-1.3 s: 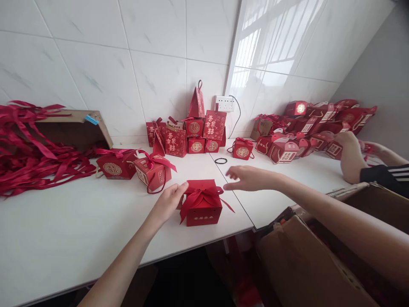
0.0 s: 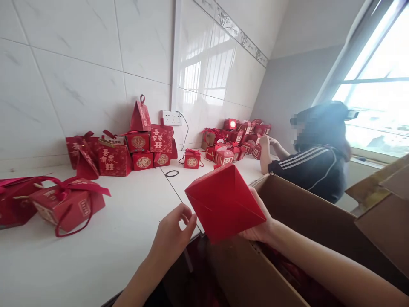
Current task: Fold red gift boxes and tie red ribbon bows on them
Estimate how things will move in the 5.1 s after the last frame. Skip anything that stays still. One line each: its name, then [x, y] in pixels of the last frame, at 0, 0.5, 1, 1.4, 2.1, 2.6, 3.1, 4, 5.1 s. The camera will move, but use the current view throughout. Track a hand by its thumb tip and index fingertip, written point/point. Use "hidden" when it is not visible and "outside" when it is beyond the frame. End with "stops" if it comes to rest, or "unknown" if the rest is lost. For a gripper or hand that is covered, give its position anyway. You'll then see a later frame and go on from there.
small red gift box with ribbon bow: [225, 203] [235, 196] [243, 191] [250, 186] [270, 192] [270, 194] [284, 251] hidden hidden
left hand: [194, 216]/[193, 219] [259, 258]/[251, 211] [298, 287]/[306, 255] [264, 262]/[271, 251] [249, 236]/[252, 222] [270, 225]/[280, 227] [260, 233]/[266, 240] [262, 235]/[263, 243] [65, 197]/[28, 192]
right hand: [238, 184]/[223, 198] [247, 187]/[233, 193] [250, 186]/[232, 190] [247, 204]/[265, 170] [265, 203]/[290, 181] [278, 220]/[292, 200] [291, 255]/[293, 241] [262, 263]/[266, 249] unknown

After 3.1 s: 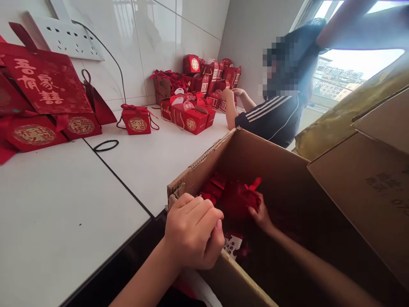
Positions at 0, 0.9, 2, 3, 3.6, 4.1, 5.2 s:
red double-happiness gift box with bow and red cord handles: hidden hidden outside [60, 239] [55, 240] [57, 240] [18, 202]
right hand: [247, 204]/[249, 191] [224, 213]/[228, 201] unknown

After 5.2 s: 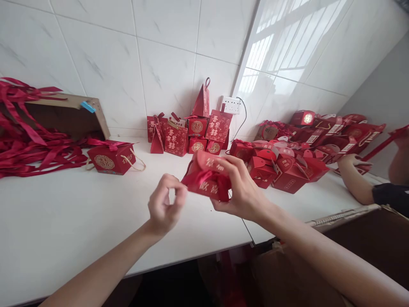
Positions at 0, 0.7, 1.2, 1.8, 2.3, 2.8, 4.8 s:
red double-happiness gift box with bow and red cord handles: [208, 177] [248, 180] [218, 189] [214, 193] [214, 194] [215, 194] [212, 192]
left hand: [183, 188]/[184, 193] [192, 185]/[189, 195] [211, 199]/[203, 159] [209, 188]/[195, 168] [207, 190]/[198, 169] [206, 190]/[198, 170] unknown
right hand: [217, 193]/[217, 161] [262, 171]/[254, 186] [226, 161]/[218, 175] [217, 199]/[220, 171] [219, 197]/[221, 176] [220, 197]/[222, 175] [213, 211]/[212, 178]

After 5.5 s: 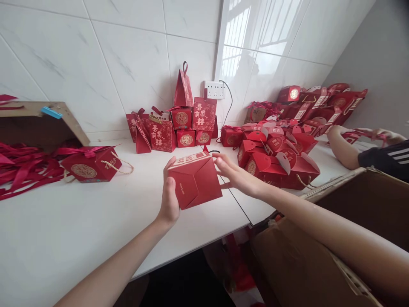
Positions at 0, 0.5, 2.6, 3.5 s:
red double-happiness gift box with bow and red cord handles: [196, 181] [202, 157] [195, 168] [197, 174]
left hand: [169, 178]/[174, 159] [182, 188]/[175, 154] [198, 183]/[189, 168] [185, 180]/[181, 185]
right hand: [214, 159]/[207, 157] [209, 184]/[224, 132] [208, 193]/[211, 149] [210, 195]/[208, 148]

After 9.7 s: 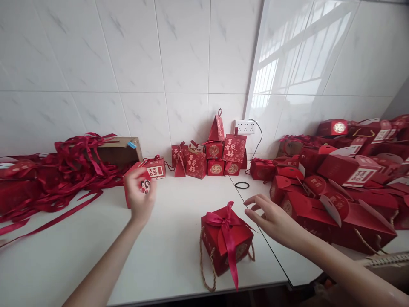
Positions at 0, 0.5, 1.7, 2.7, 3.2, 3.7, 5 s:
red gift box with gold emblem, bow and tan rope handles: [226, 240] [226, 240] [226, 240] [226, 240] [226, 240] [226, 240] [247, 240]
red gift box with cartoon couple: [137, 187] [166, 176] [269, 184] [338, 183] [383, 183] hidden hidden
left hand: [156, 180]/[145, 171] [161, 180]/[157, 174] [215, 206]/[213, 198] [217, 211]/[216, 200] [218, 211]/[217, 201] [219, 211]/[219, 201] [229, 223]/[231, 221]
right hand: [247, 206]/[245, 208] [243, 212]/[243, 193] [272, 172]/[273, 171] unknown

